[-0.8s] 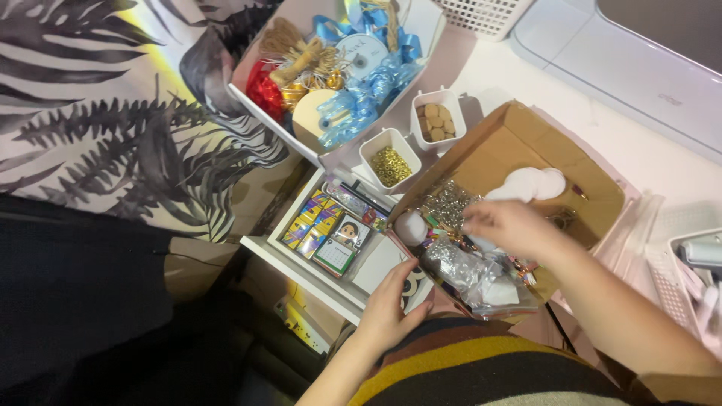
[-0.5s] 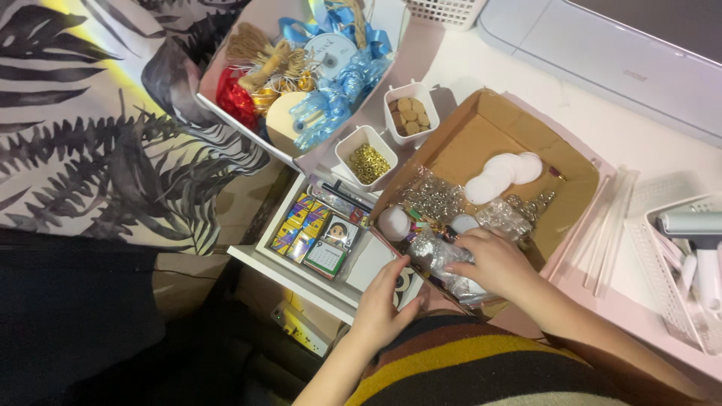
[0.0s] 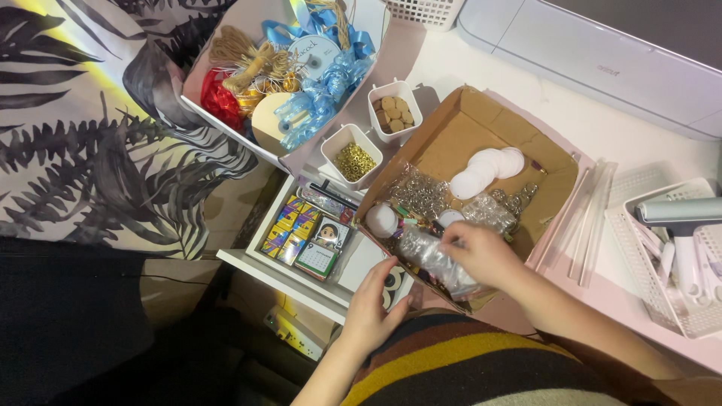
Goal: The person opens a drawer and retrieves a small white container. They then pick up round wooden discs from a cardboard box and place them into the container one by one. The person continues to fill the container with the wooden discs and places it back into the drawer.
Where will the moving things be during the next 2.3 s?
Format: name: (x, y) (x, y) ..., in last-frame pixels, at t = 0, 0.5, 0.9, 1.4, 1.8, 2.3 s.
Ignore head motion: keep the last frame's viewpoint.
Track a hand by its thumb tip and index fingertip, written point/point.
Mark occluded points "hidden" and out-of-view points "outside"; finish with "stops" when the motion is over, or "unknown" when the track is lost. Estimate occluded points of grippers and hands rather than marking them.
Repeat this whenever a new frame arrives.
clear bag of shiny silver pieces: (434, 259) (472, 131) (469, 124) (466, 114) stops
clear bag of metal key rings and chains: (419, 193) (419, 193) (419, 193) (409, 202) (435, 196) (421, 219)
left hand: (408, 297)/(397, 260) (402, 302)/(389, 269) (401, 303)/(387, 272) (398, 307)/(387, 275) (400, 300)/(390, 267) (429, 275)/(381, 214)
right hand: (442, 249)/(441, 250) (490, 113)/(478, 116) (446, 127)/(445, 124) (409, 182)/(408, 184) (448, 185)/(449, 184) (450, 225)/(452, 220)

